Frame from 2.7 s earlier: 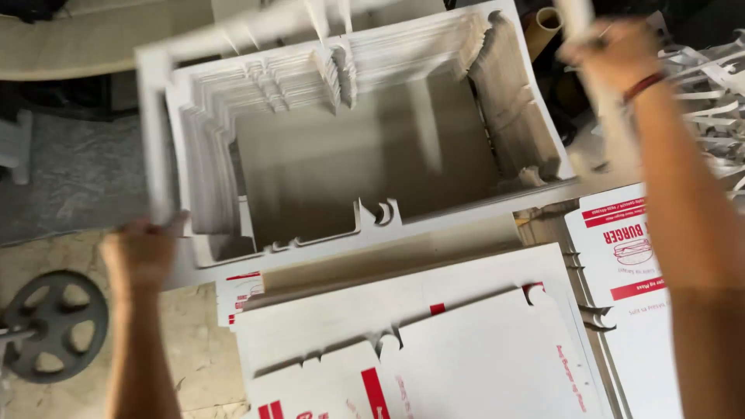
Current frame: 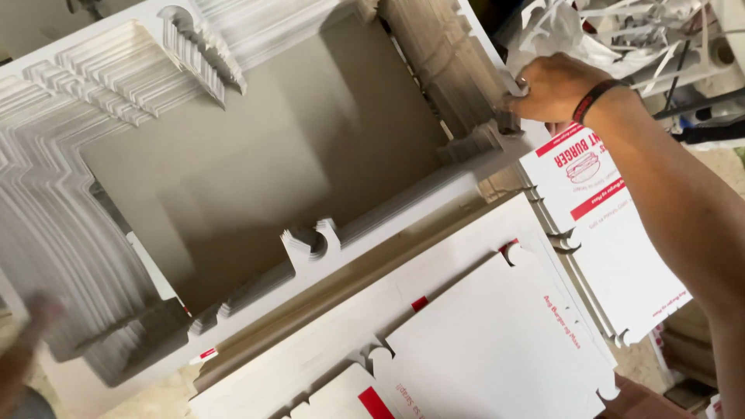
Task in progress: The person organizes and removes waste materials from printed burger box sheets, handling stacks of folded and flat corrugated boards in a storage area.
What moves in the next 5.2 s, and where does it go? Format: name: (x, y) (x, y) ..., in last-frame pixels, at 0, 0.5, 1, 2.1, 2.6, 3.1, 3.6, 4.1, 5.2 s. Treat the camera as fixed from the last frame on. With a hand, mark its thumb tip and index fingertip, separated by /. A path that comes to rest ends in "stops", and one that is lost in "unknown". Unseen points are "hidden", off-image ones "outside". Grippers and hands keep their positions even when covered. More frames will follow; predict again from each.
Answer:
white cardboard offcut frame: (250, 175) (210, 163) (209, 150) (212, 136) stops
bunch of die-cut burger box blanks: (471, 355) (471, 355) (471, 355) outside outside outside outside (630, 213) (640, 234)
left hand: (50, 300)/(43, 284) (199, 379)/(150, 319) (131, 372)/(137, 329) outside outside outside outside/(721, 105) (574, 149)/(545, 116) (584, 264)/(582, 239)
right hand: (499, 99)/(535, 113) (509, 176)/(486, 126) (570, 168)/(548, 136) (582, 398)/outside outside/(648, 410) outside outside (673, 303)/(681, 306) (687, 315)/(717, 315)

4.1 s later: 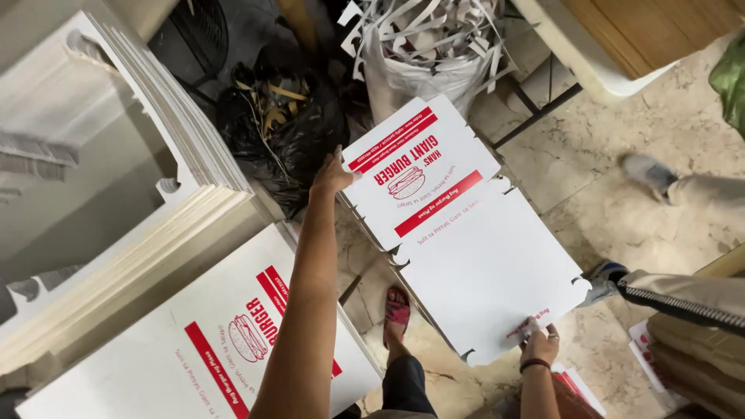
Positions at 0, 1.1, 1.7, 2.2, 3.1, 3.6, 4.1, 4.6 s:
bunch of die-cut burger box blanks: (456, 227) (459, 248) stops
bunch of rectangular printed burger box sheets: (209, 355) (209, 355) outside outside outside outside outside outside
left hand: (361, 173)/(337, 145) (309, 288)/(290, 265) outside outside outside outside outside outside
right hand: (532, 319)/(551, 321) (504, 332)/(526, 332) (365, 374)/(369, 359) (374, 358)/(380, 340) outside/(359, 382) (323, 416)/(344, 384) (316, 402)/(349, 365) outside/(324, 393)

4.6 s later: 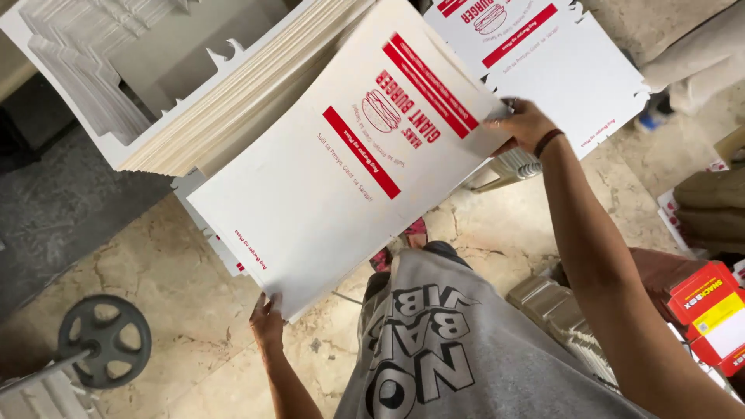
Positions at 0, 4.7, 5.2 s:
bunch of rectangular printed burger box sheets: (349, 157) (383, 162) (345, 227)
left hand: (276, 296)/(261, 294) (132, 137)/(216, 172) (106, 325)/(195, 322)
right hand: (478, 127)/(486, 108) (533, 41)/(512, 59) (573, 38)/(561, 72)

